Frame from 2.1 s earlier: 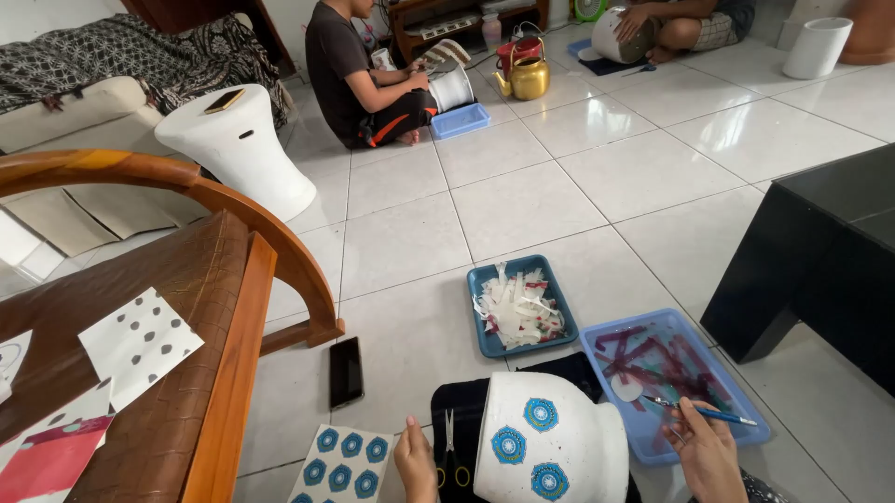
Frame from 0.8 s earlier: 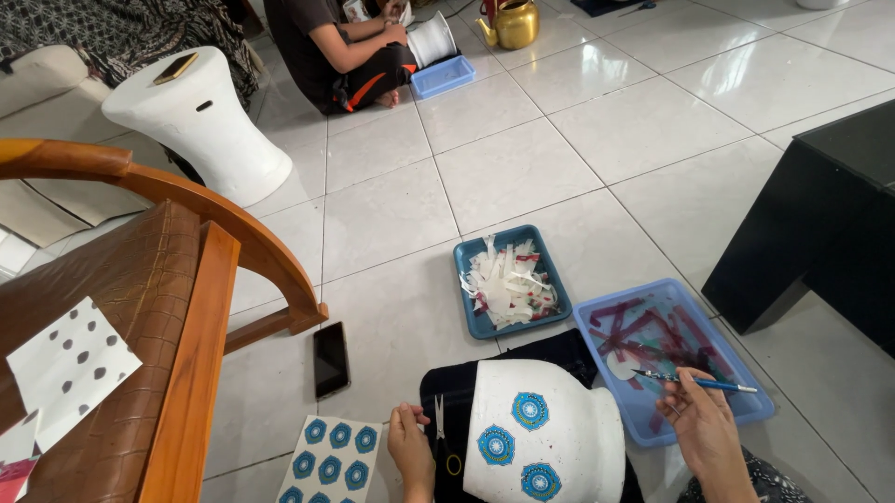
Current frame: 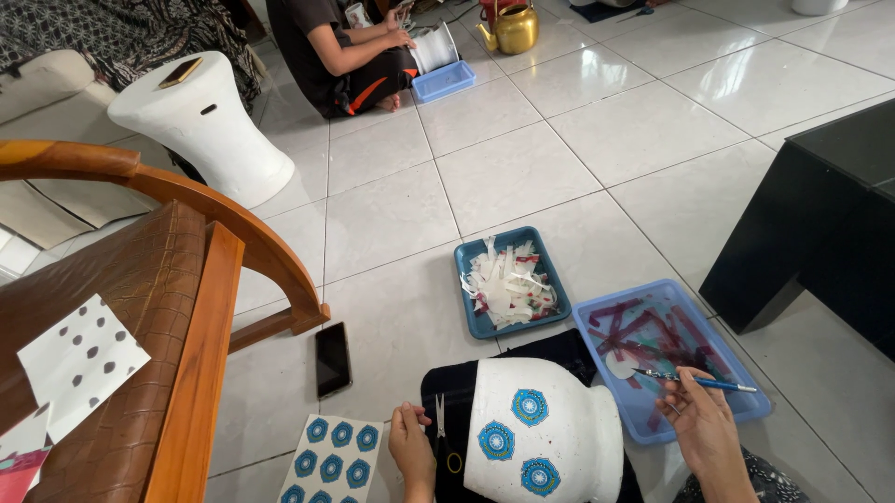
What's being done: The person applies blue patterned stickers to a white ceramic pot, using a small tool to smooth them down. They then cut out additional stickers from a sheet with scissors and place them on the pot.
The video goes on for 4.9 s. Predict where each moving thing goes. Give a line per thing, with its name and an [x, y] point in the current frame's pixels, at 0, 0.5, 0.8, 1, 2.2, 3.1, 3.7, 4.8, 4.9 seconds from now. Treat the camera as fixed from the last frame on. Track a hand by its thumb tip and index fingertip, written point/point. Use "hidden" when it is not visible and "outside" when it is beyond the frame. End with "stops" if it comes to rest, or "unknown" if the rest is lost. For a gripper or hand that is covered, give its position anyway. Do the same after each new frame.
blue-handled craft knife: [698, 380] [700, 381] [700, 380] [699, 381] [710, 395] [685, 399] [688, 394] [679, 374] [678, 373]
left hand: [403, 406]/[425, 415] [402, 406]/[425, 414] [403, 406]/[425, 415] [403, 406]/[424, 415] [409, 402]/[429, 403] [482, 415]/[454, 384] [474, 386]/[467, 379] [479, 317]/[478, 316] [481, 316]/[481, 317]
right hand: [685, 370]/[678, 369] [687, 372]/[679, 368] [686, 371]/[679, 370] [687, 371]/[679, 369] [678, 374]/[683, 382] [661, 381]/[647, 375] [664, 374]/[651, 371] [660, 360]/[649, 357] [659, 360]/[649, 357]

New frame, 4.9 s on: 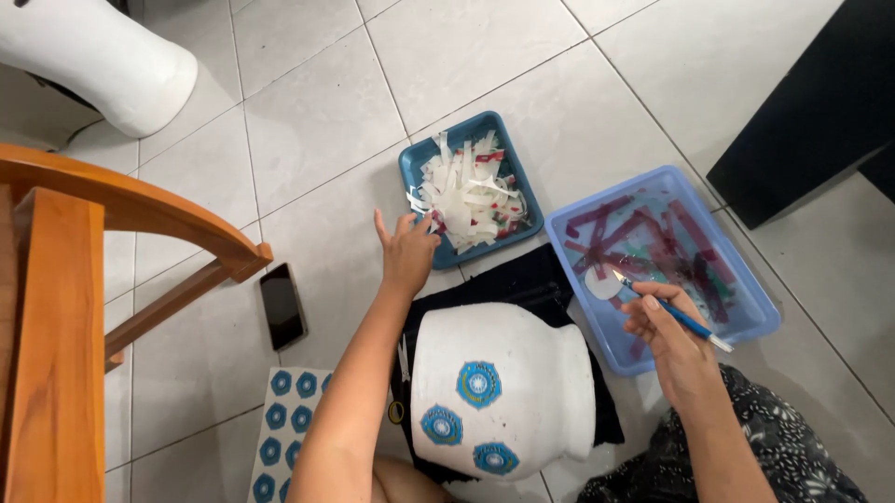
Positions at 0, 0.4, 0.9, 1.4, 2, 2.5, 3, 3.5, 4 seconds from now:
white ceramic pot with blue stickers: [499, 388] [499, 388] [499, 388] [499, 388] [499, 388] [499, 388] [499, 388] [498, 393] [481, 396]
blue-handled craft knife: [673, 310] [672, 305] [652, 343] [671, 365] [666, 336] [674, 315] [668, 341] [627, 453] [617, 501]
left hand: [437, 244]/[437, 244] [438, 256]/[443, 230] [387, 306]/[395, 290] [363, 359]/[388, 339] [428, 255]/[432, 251] [439, 265]/[456, 228] [376, 315]/[384, 304] [412, 347]/[410, 379] [416, 342]/[446, 320]
right hand: [650, 297]/[637, 289] [646, 297]/[635, 287] [614, 337]/[609, 322] [632, 357]/[627, 339] [631, 327]/[624, 315] [647, 299]/[629, 294] [626, 334]/[629, 322] [578, 437]/[618, 446] [571, 472]/[590, 490]

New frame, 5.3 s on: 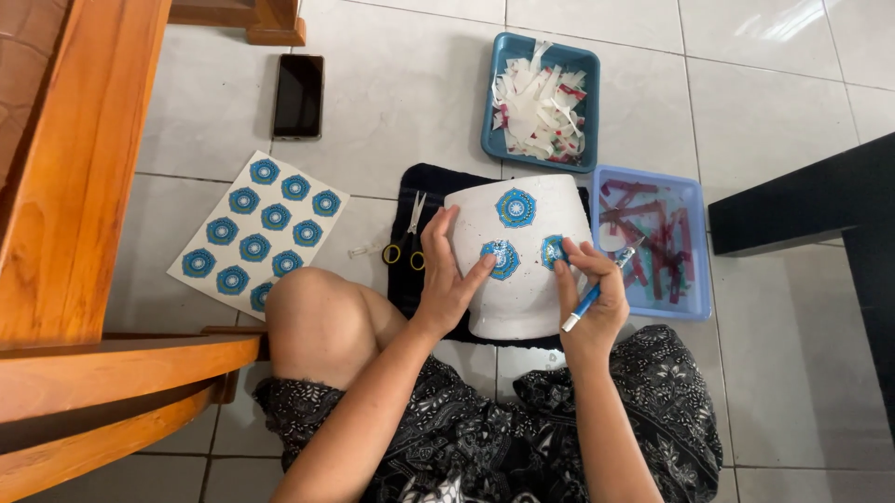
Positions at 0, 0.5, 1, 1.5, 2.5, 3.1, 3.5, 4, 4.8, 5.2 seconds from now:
blue-handled craft knife: [594, 291] [605, 288] [671, 300] [688, 277] [618, 289] [600, 286] [605, 283] [611, 285] [604, 288] [600, 288]
left hand: [496, 258]/[455, 207] [490, 254]/[461, 204] [522, 107]/[509, 110] [527, 148]/[510, 139] [478, 242]/[474, 221] [505, 274]/[498, 236] [509, 278]/[515, 242] [505, 276]/[509, 244] [506, 276]/[507, 234] [508, 276]/[498, 235]
right hand: [557, 263]/[569, 260] [573, 256]/[586, 252] [651, 270]/[652, 269] [669, 255]/[666, 255] [579, 259]/[596, 258] [566, 255]/[581, 248] [565, 257]/[583, 250] [569, 254]/[588, 252] [561, 257]/[583, 257] [560, 257]/[581, 255]

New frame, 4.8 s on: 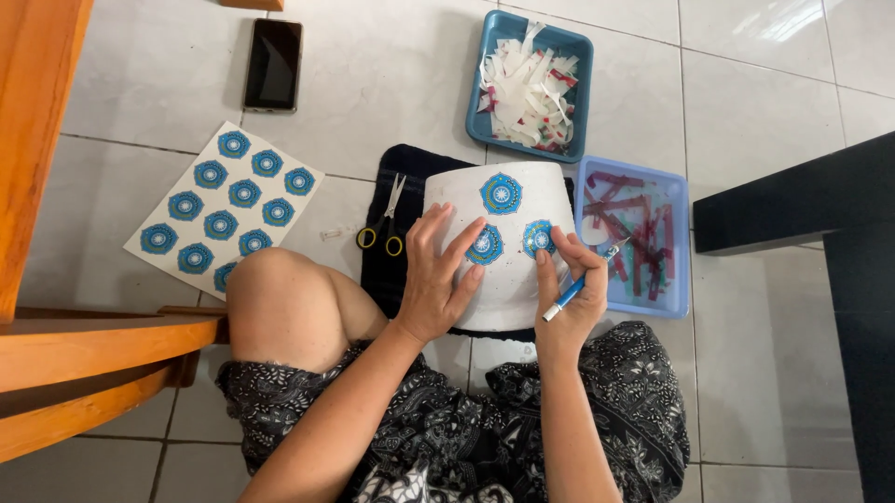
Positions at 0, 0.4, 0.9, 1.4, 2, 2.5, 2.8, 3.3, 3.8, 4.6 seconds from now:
blue-handled craft knife: [580, 284] [577, 283] [579, 282] [581, 284] [568, 285] [565, 286] [569, 284] [584, 284] [574, 287] [518, 267]
left hand: [480, 267]/[483, 223] [482, 268]/[474, 224] [488, 260]/[490, 209] [531, 252]/[526, 189] [481, 234]/[463, 180] [469, 240]/[457, 190] [477, 240]/[463, 189] [484, 254]/[485, 224] [486, 254]/[479, 222] [488, 256]/[469, 224]
right hand: [538, 249]/[561, 250] [538, 250]/[559, 249] [554, 249]/[560, 245] [557, 253]/[562, 248] [539, 256]/[549, 247] [542, 255]/[546, 250] [540, 253]/[549, 249] [563, 252]/[565, 248] [552, 258]/[556, 250] [495, 245]/[492, 234]

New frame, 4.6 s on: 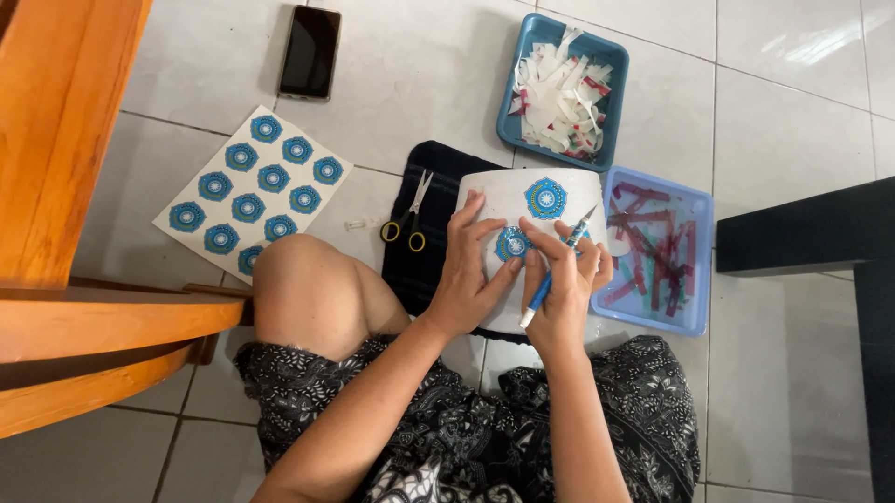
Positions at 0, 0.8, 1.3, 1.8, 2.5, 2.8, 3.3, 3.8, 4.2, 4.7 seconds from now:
blue-handled craft knife: [552, 274] [554, 275] [620, 287] [611, 286] [615, 286] [617, 286] [634, 294] [620, 284] [622, 292] [672, 303]
left hand: [519, 260]/[504, 227] [518, 260]/[507, 228] [514, 259]/[513, 224] [516, 260]/[511, 232] [517, 262]/[511, 232] [516, 262]/[511, 232] [485, 248]/[478, 212] [512, 256]/[484, 213] [485, 240]/[467, 202] [425, 203]/[431, 204]
right hand: [531, 250]/[529, 239] [533, 254]/[530, 238] [584, 259]/[606, 251] [574, 255]/[599, 250] [571, 258]/[599, 249] [571, 258]/[600, 247] [604, 266]/[624, 258] [578, 257]/[606, 247] [595, 262]/[607, 250] [697, 284]/[678, 276]

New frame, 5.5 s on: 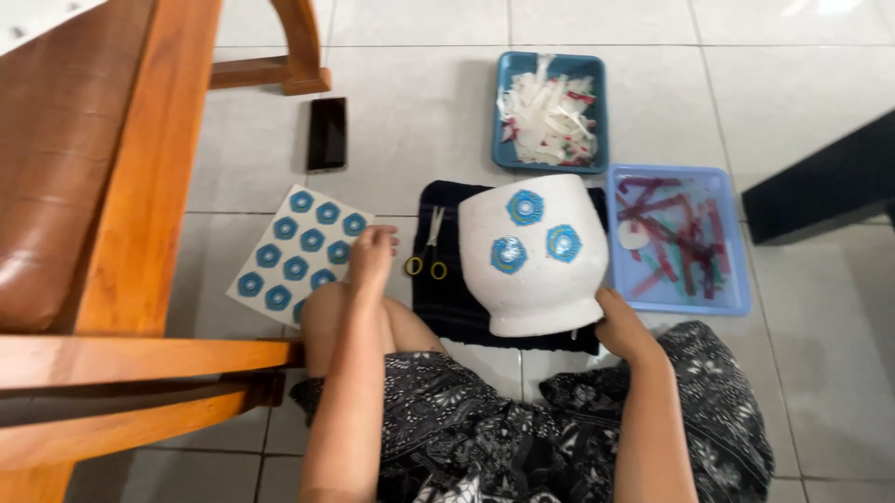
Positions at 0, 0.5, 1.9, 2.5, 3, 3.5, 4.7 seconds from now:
black and yellow scissors: [431, 247] [433, 247] [603, 293] [647, 263] [678, 243] [622, 290] [628, 310]
sheet of blue patterned stickers: [301, 256] [301, 256] [301, 256] [309, 242] [355, 68] [480, 110] [563, 169]
left hand: [386, 229]/[393, 229] [444, 263]/[416, 248] [395, 180]/[390, 174] [322, 233]/[267, 207] [322, 133]/[319, 123] [414, 197]/[415, 184] [547, 250]/[550, 219]
right hand: [600, 322]/[587, 289] [618, 292]/[620, 272] [605, 345]/[581, 292] unknown

